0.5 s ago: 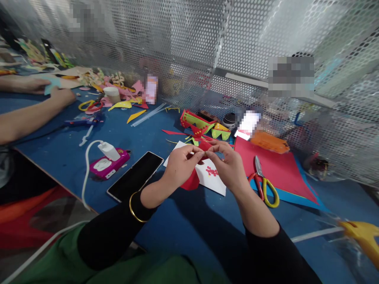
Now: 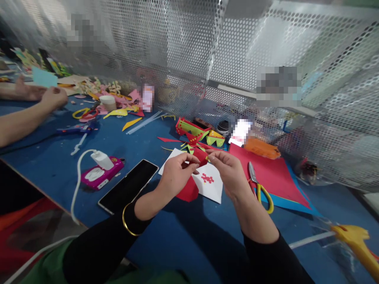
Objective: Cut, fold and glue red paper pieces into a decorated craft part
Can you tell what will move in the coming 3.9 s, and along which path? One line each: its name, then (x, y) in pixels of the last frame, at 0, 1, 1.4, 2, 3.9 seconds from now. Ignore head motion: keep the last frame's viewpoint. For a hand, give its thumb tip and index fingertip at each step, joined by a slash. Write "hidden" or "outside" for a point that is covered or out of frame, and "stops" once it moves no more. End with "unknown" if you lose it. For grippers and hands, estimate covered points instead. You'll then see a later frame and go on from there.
red paper cutout: (192, 180) (188, 187) (186, 188) (186, 182) (188, 174)
small yellow paper square: (207, 159) (199, 157) (200, 158) (195, 155) (194, 151)
left hand: (200, 164)/(199, 163) (201, 161)/(200, 162) (201, 160)/(200, 162) (197, 154)/(195, 159) (198, 154)/(196, 159)
right hand: (207, 154)/(209, 161) (204, 156)/(204, 161) (206, 156)/(206, 158) (201, 159)/(205, 153) unknown

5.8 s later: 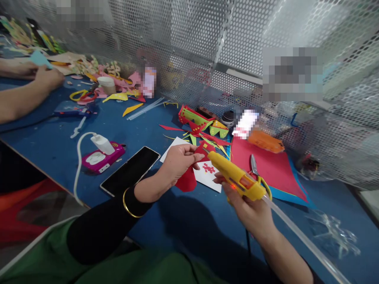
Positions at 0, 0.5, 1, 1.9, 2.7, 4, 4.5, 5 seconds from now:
right hand: (222, 183)/(217, 176) (222, 181)/(223, 182) (223, 180)/(226, 182) (222, 180)/(228, 185) stops

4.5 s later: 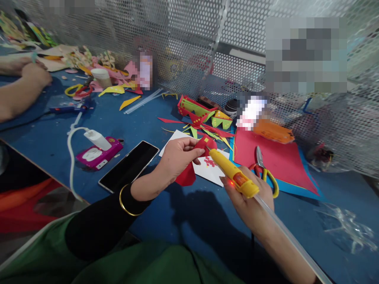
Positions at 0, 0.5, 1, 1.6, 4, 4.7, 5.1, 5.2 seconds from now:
red paper cutout: (190, 165) (190, 165) (190, 165) (189, 165) (177, 147) (174, 147) stops
yellow hot glue gun: (235, 174) (234, 174) (240, 175) (238, 172) (322, 217) stops
small yellow paper square: (206, 140) (206, 140) (206, 140) (205, 140) (186, 117) (182, 116) stops
left hand: (208, 150)/(206, 149) (208, 150)/(205, 148) (206, 150)/(205, 149) (207, 149)/(204, 148) (190, 129)/(185, 127) (186, 127)/(184, 127) stops
right hand: (222, 176)/(231, 183) (222, 176)/(231, 182) (227, 175)/(234, 181) (223, 175)/(225, 173) unknown

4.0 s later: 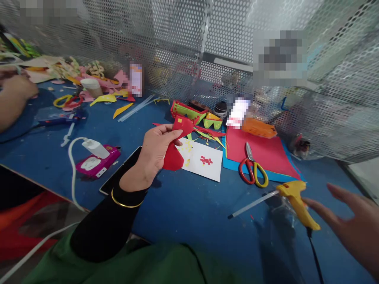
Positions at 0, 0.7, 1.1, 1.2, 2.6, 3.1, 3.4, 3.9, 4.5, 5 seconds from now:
red paper cutout: (175, 149) (172, 149) (171, 149) (172, 149) (177, 152) (188, 164) (191, 163) (190, 165) stops
small yellow paper square: (180, 121) (176, 121) (176, 120) (176, 121) (183, 126) (200, 138) stops
small yellow paper square: hidden hidden hidden hidden (199, 128) (206, 146) (208, 145) (206, 149) stops
left hand: (185, 131)/(181, 130) (182, 130)/(179, 131) (182, 129)/(178, 130) (182, 129)/(179, 130) (187, 135)/(185, 134) (201, 148)/(198, 141) (203, 150)/(193, 143) (203, 147)/(200, 149) stops

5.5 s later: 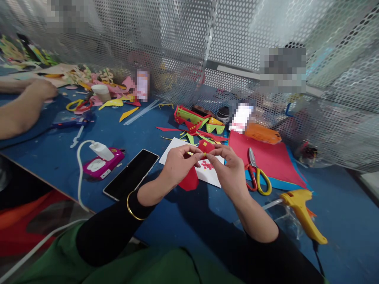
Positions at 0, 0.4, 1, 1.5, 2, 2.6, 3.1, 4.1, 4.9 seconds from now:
small yellow paper square: (205, 144) (206, 145) (206, 148) (205, 149) (205, 149) (203, 148) (200, 151) hidden (207, 145)
right hand: (208, 153)/(208, 158) (208, 153)/(209, 158) (210, 153)/(210, 157) (209, 153)/(209, 158) (210, 154)/(209, 159) (210, 152)/(215, 148) (206, 157)/(210, 150) (207, 155)/(210, 151) (219, 152)/(222, 148)

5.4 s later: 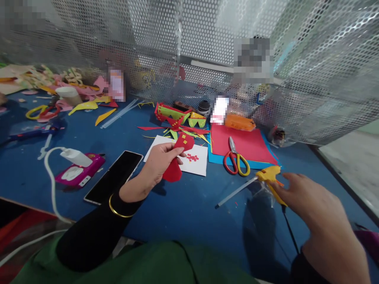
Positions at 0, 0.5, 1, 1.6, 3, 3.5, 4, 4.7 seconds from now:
yellow hot glue gun: (271, 178) (271, 177) (256, 164) (213, 166) (208, 170) stops
right hand: (270, 178)/(278, 184) (269, 187)/(273, 177) (241, 167)/(245, 160) (202, 169)/(207, 175) (199, 171)/(210, 178) stops

